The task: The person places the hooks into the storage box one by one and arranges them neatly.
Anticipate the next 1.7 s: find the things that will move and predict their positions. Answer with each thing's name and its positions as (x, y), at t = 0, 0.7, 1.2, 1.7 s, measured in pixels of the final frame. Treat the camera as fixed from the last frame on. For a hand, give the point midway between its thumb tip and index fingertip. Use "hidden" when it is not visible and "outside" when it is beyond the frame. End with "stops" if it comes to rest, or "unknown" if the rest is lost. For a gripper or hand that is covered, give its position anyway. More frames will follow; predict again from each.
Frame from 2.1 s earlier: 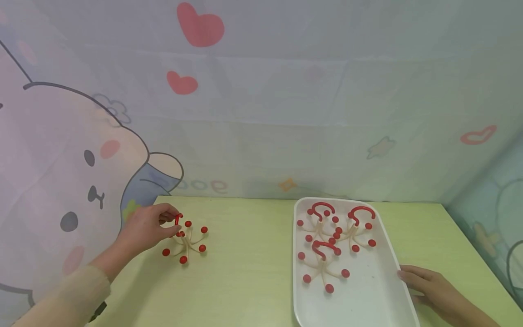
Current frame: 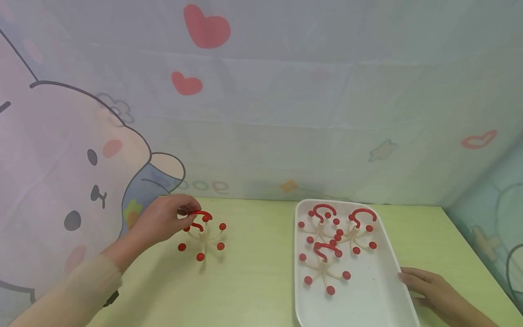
red and beige multi-prong hanging hook: (203, 236) (239, 225) (263, 225) (289, 228)
left hand: (199, 212) (235, 199) (261, 198) (289, 200)

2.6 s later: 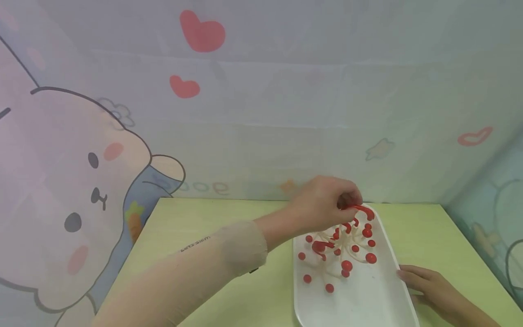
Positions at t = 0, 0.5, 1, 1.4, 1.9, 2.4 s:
red and beige multi-prong hanging hook: (347, 238) (359, 250) (365, 264) (365, 272) (362, 277) (361, 280)
left hand: (349, 208) (362, 220) (369, 235) (369, 245) (367, 251) (369, 256)

